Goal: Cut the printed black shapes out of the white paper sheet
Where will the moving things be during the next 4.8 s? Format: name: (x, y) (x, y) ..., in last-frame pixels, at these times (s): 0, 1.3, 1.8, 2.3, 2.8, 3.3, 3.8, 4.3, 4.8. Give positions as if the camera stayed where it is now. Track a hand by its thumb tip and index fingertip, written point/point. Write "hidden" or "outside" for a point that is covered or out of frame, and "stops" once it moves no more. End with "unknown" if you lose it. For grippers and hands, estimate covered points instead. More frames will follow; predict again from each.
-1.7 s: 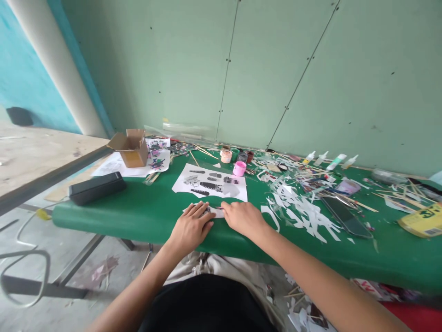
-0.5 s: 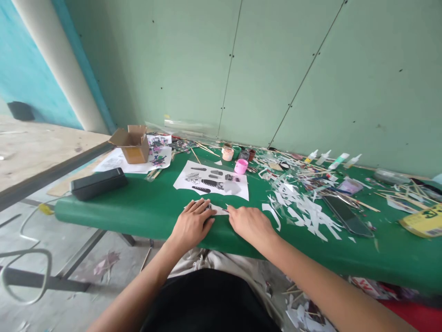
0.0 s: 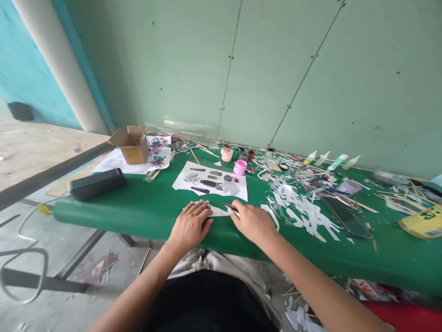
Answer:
slim craft knife: (233, 209) (268, 195) (220, 205) (230, 215) (230, 200) (229, 208) (223, 211) (223, 209) (232, 215)
left hand: (209, 219)/(212, 215) (211, 219)/(215, 211) (216, 222)/(217, 210) (216, 222)/(217, 211) (214, 223)/(218, 216) (218, 228)/(221, 217) stops
right hand: (232, 211)/(234, 211) (266, 201)/(266, 199) (226, 209)/(221, 205) (238, 220)/(231, 213) (226, 208)/(230, 201) (240, 209)/(235, 206) (228, 213)/(223, 208) (228, 213)/(223, 207) (240, 222)/(233, 212)

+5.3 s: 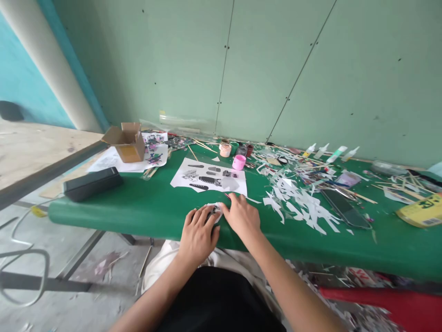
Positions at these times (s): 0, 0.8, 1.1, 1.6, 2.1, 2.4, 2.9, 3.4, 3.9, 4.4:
slim craft knife: (228, 196) (227, 195) (227, 198) (229, 198) (229, 198) (221, 199) (217, 201) (223, 203) (218, 204) (217, 205)
right hand: (224, 202)/(230, 197) (220, 202)/(225, 199) (222, 202)/(224, 200) (230, 200)/(227, 202) (227, 198)/(227, 196) (225, 200)/(221, 198) (223, 205)/(215, 200) (227, 205)/(222, 204) (222, 208)/(217, 205) (221, 208)/(217, 205)

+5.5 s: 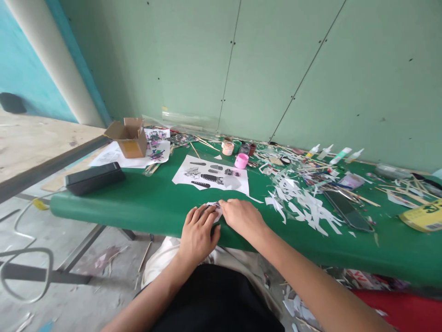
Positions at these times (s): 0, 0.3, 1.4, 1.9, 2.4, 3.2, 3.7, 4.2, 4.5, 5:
slim craft knife: (219, 203) (220, 204) (228, 208) (233, 201) (224, 207) (224, 208) (224, 208) (223, 208) (225, 209) (232, 210)
right hand: (224, 205)/(222, 206) (226, 207)/(222, 205) (235, 213)/(230, 210) (231, 205)/(230, 201) (229, 208)/(223, 207) (229, 209)/(224, 209) (229, 210)/(223, 209) (229, 210)/(226, 209) (231, 211)/(227, 210) (237, 212)/(232, 212)

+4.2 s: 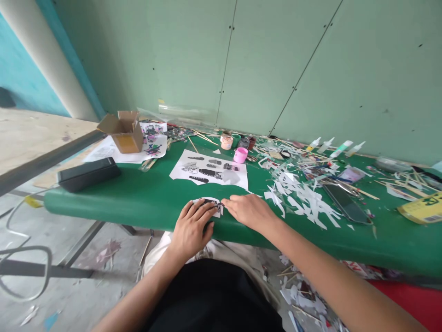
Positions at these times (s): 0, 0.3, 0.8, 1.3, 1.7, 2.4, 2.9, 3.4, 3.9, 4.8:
slim craft knife: (221, 203) (223, 204) (230, 205) (234, 199) (227, 207) (222, 209) stops
left hand: (211, 221)/(219, 210) (211, 221)/(219, 211) (211, 221)/(219, 210) (212, 208)/(216, 207) stops
right hand: (227, 205)/(224, 204) (229, 206)/(225, 205) (235, 207)/(230, 207) (238, 201)/(233, 199) (229, 209)/(224, 208) (227, 211)/(223, 211) (228, 209)/(228, 213) (231, 205)/(228, 208) (229, 204)/(227, 207) (231, 209)/(227, 210)

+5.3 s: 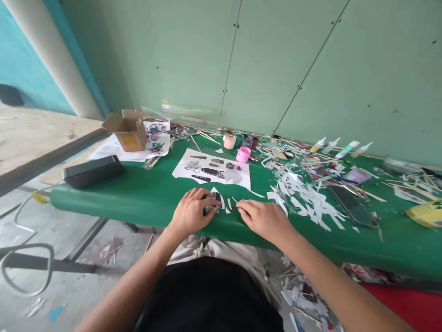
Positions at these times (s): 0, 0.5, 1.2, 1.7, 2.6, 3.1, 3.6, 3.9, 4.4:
small white paper piece with black printed shape: (215, 200) (216, 200) (220, 209) stops
slim craft knife: (238, 207) (250, 196) (221, 200) (221, 200) (228, 202) (231, 204) (235, 206) (237, 207) (235, 198)
left hand: (213, 207)/(219, 204) (215, 208)/(222, 204) (224, 226)/(224, 209) stops
right hand: (241, 209)/(237, 208) (249, 199)/(249, 198) (225, 202)/(219, 199) (226, 202)/(223, 201) (235, 206)/(230, 203) (239, 208)/(233, 204) (242, 211)/(236, 205) (244, 214)/(237, 207) (233, 204)/(234, 197)

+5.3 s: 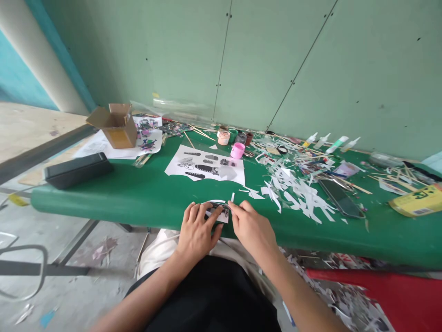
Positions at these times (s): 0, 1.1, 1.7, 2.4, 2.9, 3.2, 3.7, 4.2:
small white paper piece with black printed shape: (218, 212) (215, 213) (212, 212) stops
slim craft knife: (228, 206) (232, 199) (226, 195) (217, 199) (215, 198) (217, 199) (219, 201) (222, 203)
left hand: (218, 222)/(222, 207) (217, 223)/(222, 210) (215, 223)/(216, 216) (199, 213)/(211, 211) (199, 212)/(212, 209) stops
right hand: (234, 213)/(227, 203) (233, 204)/(229, 198) (227, 198)/(223, 194) (220, 201)/(214, 198) (220, 203)/(215, 199) (222, 204)/(217, 199) (224, 206)/(220, 201) (229, 208)/(224, 205)

